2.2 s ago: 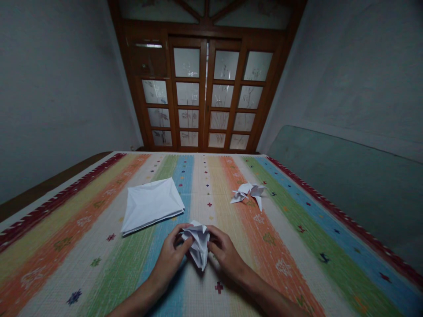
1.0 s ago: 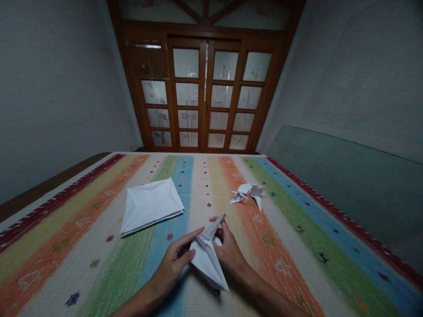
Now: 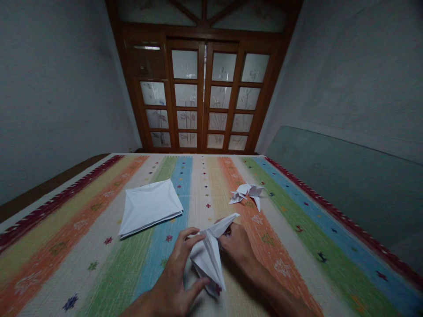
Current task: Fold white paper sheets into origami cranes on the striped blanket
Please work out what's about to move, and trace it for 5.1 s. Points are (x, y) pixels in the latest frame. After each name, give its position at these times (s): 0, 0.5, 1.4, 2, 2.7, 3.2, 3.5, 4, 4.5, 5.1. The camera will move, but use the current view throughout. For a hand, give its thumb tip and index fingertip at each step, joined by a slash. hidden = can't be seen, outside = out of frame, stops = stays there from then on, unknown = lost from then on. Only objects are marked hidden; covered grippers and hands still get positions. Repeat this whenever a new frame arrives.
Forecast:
white origami paper: (209, 250) (197, 252) (199, 242) (198, 247) (189, 233) (164, 211) (155, 203) (145, 201) stops
white origami paper: (241, 194) (241, 194) (241, 194) (241, 194) (241, 194) (241, 194) (241, 194) (240, 194) (211, 211) (193, 237)
left hand: (204, 278)/(204, 238) (188, 243)/(186, 233) (183, 239)/(183, 227) (175, 222)/(176, 222) (166, 209)/(167, 201) unknown
right hand: (218, 233)/(213, 230) (213, 240)/(207, 242) (221, 218)/(221, 231) (225, 215)/(223, 227) (215, 217)/(214, 219) (239, 208)/(233, 207) (243, 204)/(239, 198) (241, 205)/(238, 193) (224, 213)/(217, 207) (209, 239)/(197, 234)

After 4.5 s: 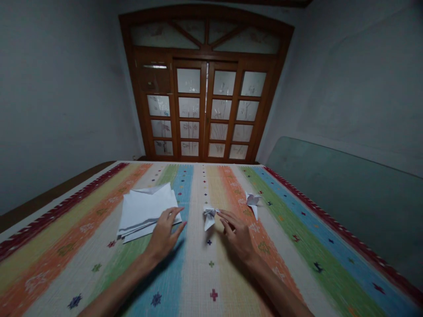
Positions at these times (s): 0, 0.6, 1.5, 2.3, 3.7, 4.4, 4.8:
white origami paper: (210, 217) (191, 241) (197, 243) (197, 241) (198, 246) (199, 248) (199, 249)
left hand: (184, 221)/(184, 209) (191, 238)/(193, 231) (197, 240)/(199, 240) (198, 243)/(195, 235) (195, 245)/(195, 244) (194, 243)/(193, 239) (200, 247)/(196, 249)
right hand: (222, 220)/(215, 215) (207, 245)/(196, 239) (201, 248)/(200, 227) (197, 245)/(199, 239) (201, 252)/(210, 250) (202, 241)/(207, 231) (198, 249)/(198, 245)

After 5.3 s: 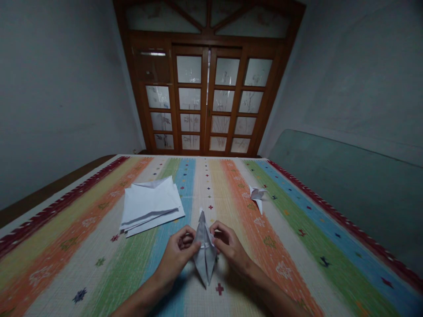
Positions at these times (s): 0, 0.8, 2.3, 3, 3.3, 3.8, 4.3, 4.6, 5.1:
white origami paper: (204, 247) (202, 243) (202, 240) (206, 244) (216, 242) (216, 242) (211, 236) (211, 237) (204, 241)
left hand: (205, 244)/(197, 243) (199, 238)/(194, 226) (193, 234)/(189, 240) (187, 227)/(190, 233) (193, 242)/(194, 229) (200, 244)/(198, 234) (190, 227)/(188, 230) (185, 223)/(184, 224) (181, 223)/(182, 235)
right hand: (209, 240)/(213, 239) (210, 239)/(212, 237) (218, 237)/(218, 238) (221, 232)/(227, 229) (228, 222)/(230, 220) (224, 219)/(224, 222) (228, 217)/(228, 215) (229, 216)/(228, 213) (225, 220)/(223, 222)

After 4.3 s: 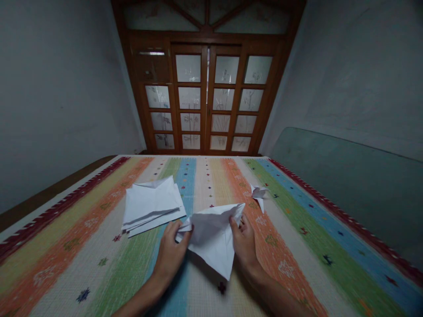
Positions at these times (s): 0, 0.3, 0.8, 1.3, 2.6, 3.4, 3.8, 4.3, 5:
white origami paper: (213, 236) (212, 236) (206, 241) (204, 239) (152, 204) stops
white origami paper: (258, 195) (258, 195) (258, 195) (258, 195) (258, 195) (259, 196) (228, 199) (202, 235) (204, 240)
left hand: (191, 226)/(189, 229) (187, 223)/(186, 223) (182, 222)/(184, 235) (183, 219)/(184, 232) (170, 197)/(165, 188) (164, 192)/(161, 185) (184, 209)/(186, 201) (198, 245)/(202, 221) (195, 249)/(200, 232)
right hand: (230, 216)/(229, 214) (230, 215)/(229, 212) (226, 219)/(224, 221) (227, 215)/(229, 210) (246, 207)/(242, 207) (259, 207)/(257, 203) (233, 211)/(232, 209) (211, 247)/(210, 241) (214, 251)/(204, 243)

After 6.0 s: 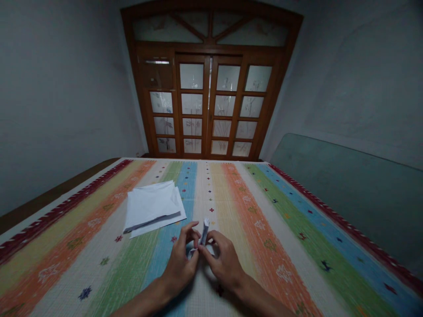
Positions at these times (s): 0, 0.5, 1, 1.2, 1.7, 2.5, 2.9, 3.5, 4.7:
white origami paper: (203, 237) (205, 235) (204, 233) (200, 239) (200, 242) (204, 238) (205, 246) (203, 245) (203, 241)
left hand: (198, 246)/(198, 225) (203, 242)/(201, 242) (200, 239)/(195, 236) (200, 239)/(193, 231) (200, 240)/(197, 236) (203, 240)/(201, 234) (205, 247)/(199, 244) (210, 245)/(206, 241) (196, 234)/(193, 233)
right hand: (200, 247)/(201, 246) (200, 242)/(202, 242) (200, 246)/(200, 241) (205, 242)/(201, 243) (203, 240)/(203, 245) (205, 237)/(205, 237) (206, 241)/(203, 244) (202, 242)/(198, 240) (209, 231)/(213, 236)

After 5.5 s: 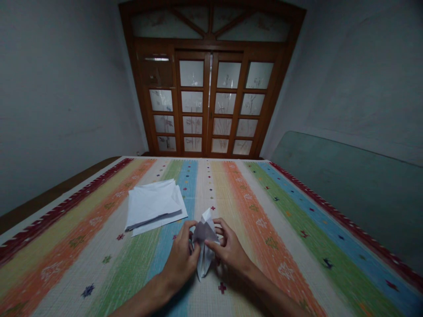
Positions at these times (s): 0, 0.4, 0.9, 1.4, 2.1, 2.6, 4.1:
white origami paper: (204, 241) (206, 238) (207, 238) (207, 241) (208, 247) (211, 255) (223, 251)
left hand: (198, 241)/(200, 227) (195, 242)/(202, 236) (196, 248)/(205, 242) (194, 249)/(202, 244) (193, 247)/(201, 237) (202, 251)/(202, 232) (204, 248)/(212, 243)
right hand: (203, 241)/(209, 227) (208, 244)/(205, 235) (210, 250)/(206, 242) (211, 247)/(208, 233) (221, 235)/(214, 227) (212, 241)/(211, 237) (214, 239)/(217, 230)

